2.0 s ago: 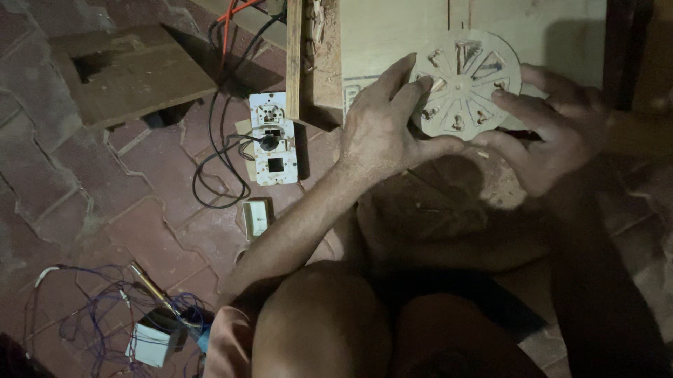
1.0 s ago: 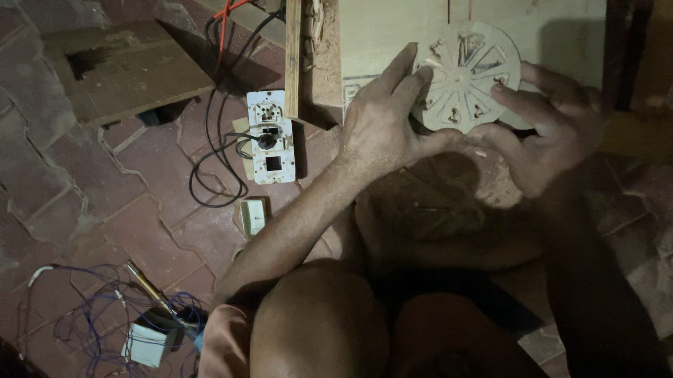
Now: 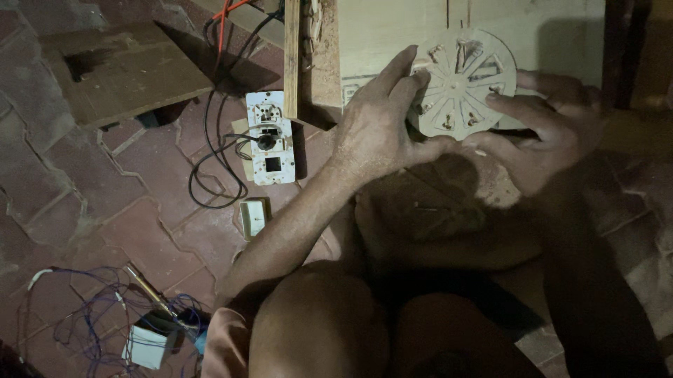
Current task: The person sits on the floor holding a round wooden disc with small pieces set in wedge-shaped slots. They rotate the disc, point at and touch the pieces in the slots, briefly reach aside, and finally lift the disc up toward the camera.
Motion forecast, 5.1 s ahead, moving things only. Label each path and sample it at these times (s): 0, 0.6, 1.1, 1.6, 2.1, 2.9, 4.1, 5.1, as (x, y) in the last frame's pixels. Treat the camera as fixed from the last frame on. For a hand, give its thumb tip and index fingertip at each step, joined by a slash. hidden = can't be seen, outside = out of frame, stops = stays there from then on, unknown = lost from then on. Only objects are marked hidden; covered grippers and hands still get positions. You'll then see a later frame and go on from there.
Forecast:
left hand: (451, 144)/(416, 72) (445, 139)/(413, 70) (446, 139)/(413, 72) (456, 140)/(417, 75) (457, 144)/(419, 80) (461, 149)/(419, 84) (464, 156)/(420, 83) (459, 155)/(421, 83)
right hand: (462, 145)/(488, 101) (464, 145)/(494, 110) (465, 142)/(493, 108) (465, 140)/(489, 100) (480, 141)/(495, 102) stops

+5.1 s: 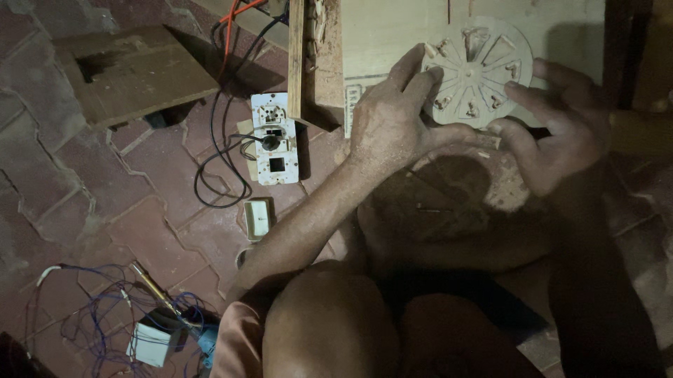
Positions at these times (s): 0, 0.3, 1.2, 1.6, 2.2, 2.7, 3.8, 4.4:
round wooden disc with wedge-shaped slots: (476, 72) (478, 72) (468, 73) (474, 71) (441, 143) (423, 139) outside outside
left hand: (470, 144)/(432, 72) (470, 143)/(433, 70) (452, 142)/(428, 69) (452, 151)/(431, 74) (423, 170)/(402, 85) (399, 167)/(376, 91) outside outside
right hand: (497, 126)/(510, 93) (494, 125)/(511, 91) (462, 136)/(493, 101) (461, 151)/(500, 115) (445, 183)/(515, 130) (444, 182)/(469, 145) outside outside

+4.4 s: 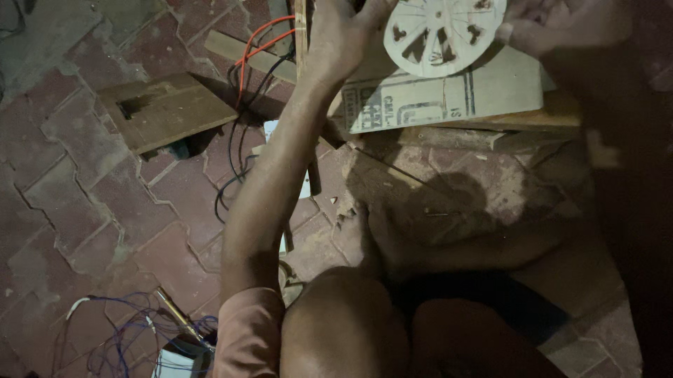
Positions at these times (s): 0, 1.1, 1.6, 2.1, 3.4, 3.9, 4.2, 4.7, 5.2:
round wooden disc with wedge-shaped slots: (443, 19) (444, 27) (437, 36) (452, 46) (477, 39) stops
left hand: outside outside (402, 22)/(402, 22) (416, 64)/(412, 29) (451, 84)/(431, 32) (450, 81)/(431, 28) (451, 80)/(431, 27) (448, 79)/(429, 30) (453, 81)/(432, 28)
right hand: (506, 26)/(513, 11) (486, 43)/outside (476, 82)/(492, 26) (482, 94)/(495, 37) (508, 90)/(527, 21) (510, 87)/(525, 21) (503, 87)/(523, 30) (508, 86)/(524, 18) (510, 87)/(526, 19)

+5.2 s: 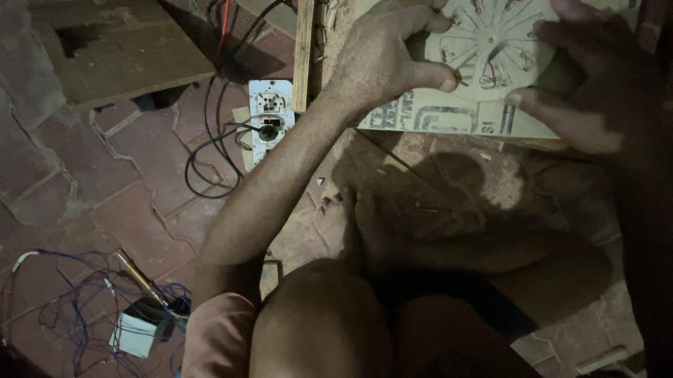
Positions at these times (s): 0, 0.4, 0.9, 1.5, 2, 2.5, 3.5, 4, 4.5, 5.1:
left hand: (454, 89)/(443, 21) (452, 89)/(441, 24) (456, 91)/(442, 25) (455, 85)/(441, 26) (456, 87)/(440, 28) (458, 84)/(441, 28) (463, 83)/(444, 29) (462, 88)/(443, 32) (460, 98)/(442, 44) (459, 97)/(440, 42)
right hand: (512, 105)/(547, 31) (513, 105)/(543, 30) (514, 102)/(545, 29) (512, 103)/(546, 28) (513, 103)/(547, 28) (514, 103)/(547, 26) (518, 98)/(553, 30) (522, 98)/(555, 33) (524, 113)/(560, 53) (522, 111)/(559, 49)

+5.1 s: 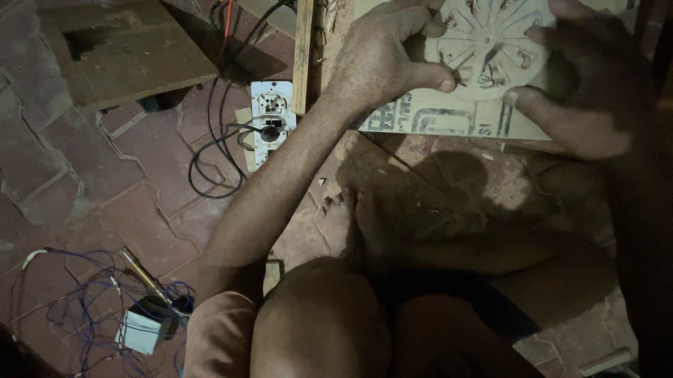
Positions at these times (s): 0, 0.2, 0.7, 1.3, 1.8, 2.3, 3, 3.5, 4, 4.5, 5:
round wooden disc with wedge-shaped slots: (489, 40) (488, 38) (487, 34) (491, 32) (493, 29) (494, 27) (497, 26) (496, 34) (498, 25) stops
left hand: (449, 89)/(430, 34) (452, 84)/(433, 26) (452, 80)/(436, 28) (451, 77)/(435, 26) (456, 75)/(440, 23) (459, 74)/(443, 21) (457, 75)/(440, 21) (458, 81)/(438, 33) (460, 72)/(441, 24) (459, 68)/(443, 21) (464, 65)/(446, 18)
right hand: (512, 103)/(547, 41) (514, 101)/(544, 37) (512, 96)/(547, 35) (512, 96)/(546, 34) (515, 93)/(548, 31) (521, 92)/(553, 34) (519, 90)/(552, 28) (523, 97)/(556, 34) (524, 90)/(554, 28) (529, 88)/(562, 32) (529, 86)/(561, 33)

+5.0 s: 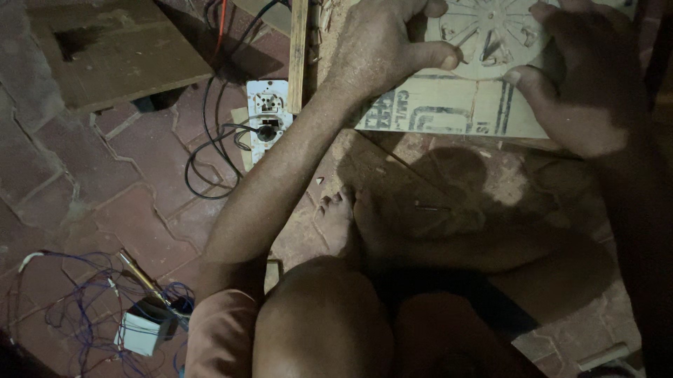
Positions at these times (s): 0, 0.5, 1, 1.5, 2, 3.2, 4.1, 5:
round wooden disc with wedge-shaped slots: (491, 17) (492, 14) (492, 14) (491, 13) (486, 14) (483, 13) (462, 17) (481, 8)
left hand: (457, 61)/(439, 15) (457, 58)/(440, 16) (456, 57)/(440, 14) (455, 53)/(438, 13) (448, 56)/(432, 16) (437, 52)/(423, 14) (434, 84)/(415, 11) (447, 70)/outside
right hand: (520, 81)/(550, 28) (524, 78)/(553, 20) (521, 76)/(551, 21) (516, 77)/(549, 23) (513, 77)/(546, 29) (498, 78)/(535, 21) (482, 76)/(510, 25) (509, 68)/(540, 24)

